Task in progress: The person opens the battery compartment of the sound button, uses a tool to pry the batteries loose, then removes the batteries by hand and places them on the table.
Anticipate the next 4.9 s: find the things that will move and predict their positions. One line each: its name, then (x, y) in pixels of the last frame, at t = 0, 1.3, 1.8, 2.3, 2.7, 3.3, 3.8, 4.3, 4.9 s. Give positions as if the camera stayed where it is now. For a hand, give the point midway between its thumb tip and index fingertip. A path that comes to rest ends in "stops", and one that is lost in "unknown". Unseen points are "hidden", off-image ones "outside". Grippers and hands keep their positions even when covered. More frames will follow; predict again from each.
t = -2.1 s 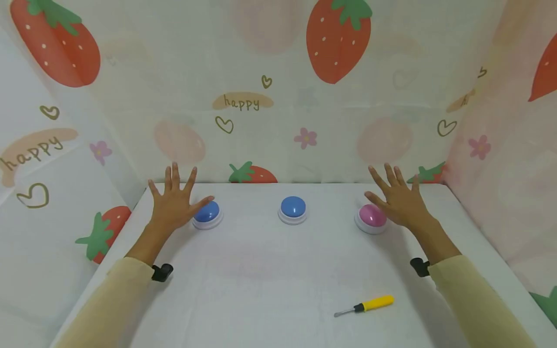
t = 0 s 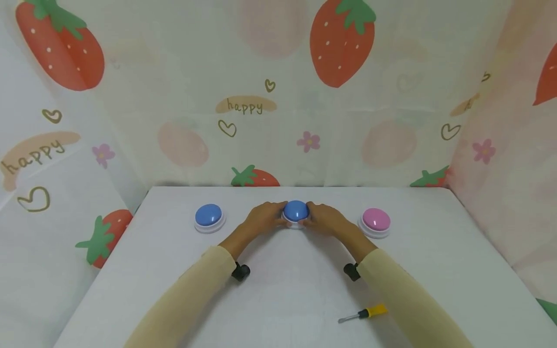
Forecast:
blue sound button with white base: (296, 213) (295, 221) (298, 241) (296, 249) (296, 252) (291, 258) (291, 265) (298, 258) (299, 255)
left hand: (285, 211) (285, 216) (283, 235) (281, 244) (282, 243) (284, 241) (288, 246) (290, 244) (285, 247)
right hand: (299, 211) (298, 220) (301, 239) (299, 248) (300, 248) (296, 255) (294, 257) (299, 253) (302, 251)

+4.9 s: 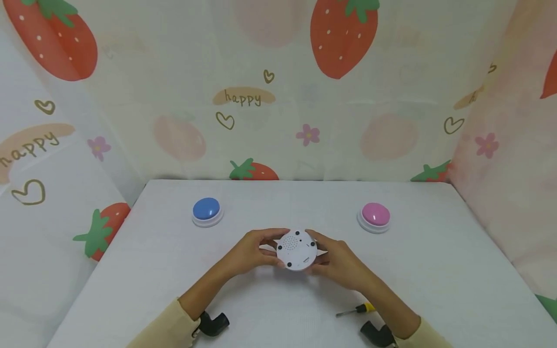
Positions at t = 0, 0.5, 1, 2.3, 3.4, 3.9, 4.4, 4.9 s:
blue sound button with white base: (297, 250) (295, 255) (294, 259) stops
white battery cover: (303, 255) (299, 261) (298, 265) (295, 269) (289, 268) stops
left hand: (283, 242) (284, 248) (283, 251) (289, 255) stops
right hand: (300, 246) (298, 252) (297, 256) (299, 259) (289, 260) (289, 265) (294, 265) (295, 265)

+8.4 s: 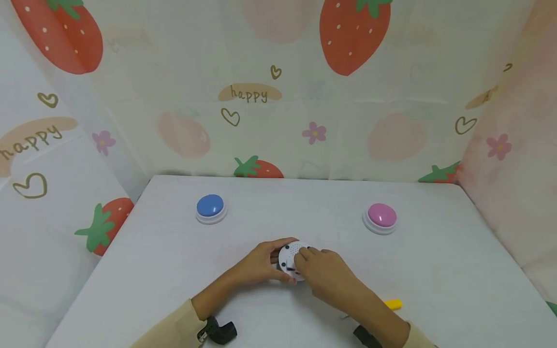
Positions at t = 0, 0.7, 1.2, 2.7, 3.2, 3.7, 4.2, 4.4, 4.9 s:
white battery cover: (292, 264) (292, 255) (292, 255) (291, 253) (296, 256) (347, 256) (393, 256) (411, 256) (410, 257)
right hand: (301, 263) (299, 256) (297, 256) (300, 255) (307, 254) (358, 248) (406, 256) (415, 259) (408, 260)

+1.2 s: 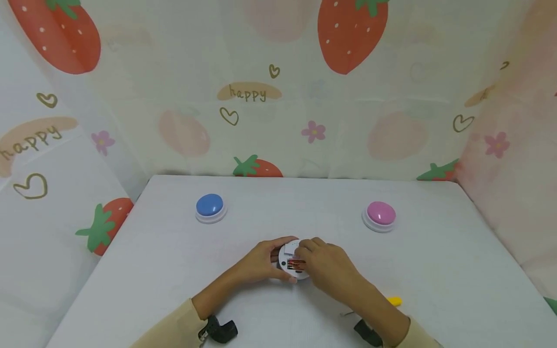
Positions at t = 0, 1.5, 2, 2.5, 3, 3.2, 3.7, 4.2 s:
white battery cover: (292, 253) (290, 252) (295, 254) (347, 254) (392, 254) (409, 254) (409, 255) (414, 255)
right hand: (297, 254) (299, 253) (306, 252) (357, 246) (405, 253) (414, 257) (407, 258) (367, 281)

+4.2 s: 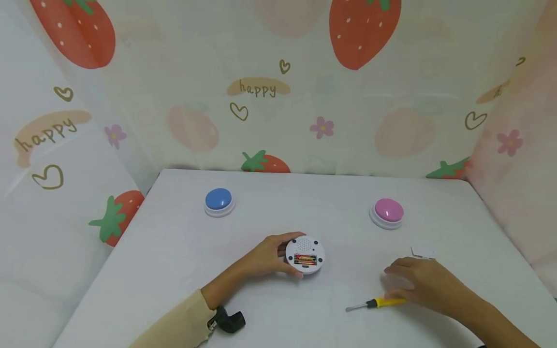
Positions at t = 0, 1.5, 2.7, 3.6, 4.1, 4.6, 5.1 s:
yellow-handled screwdriver: (379, 303) (342, 239) stops
right hand: (375, 277) (337, 237) (330, 243) (328, 240) (332, 238) stops

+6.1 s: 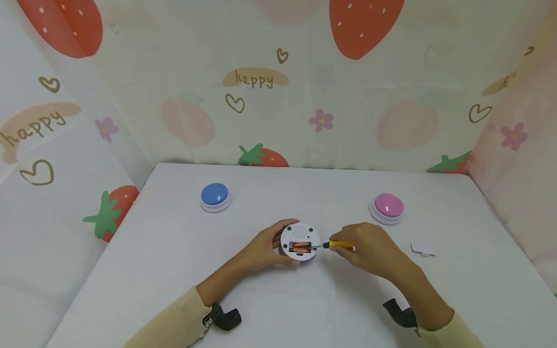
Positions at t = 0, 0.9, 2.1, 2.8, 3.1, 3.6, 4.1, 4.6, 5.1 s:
yellow-handled screwdriver: (332, 245) (331, 250) hidden (317, 245) (325, 244) (340, 243) (357, 256) (366, 274) (369, 274)
right hand: (324, 243) (324, 249) (315, 243) (315, 244) (319, 244) (333, 242) (349, 255) (356, 269) (361, 271)

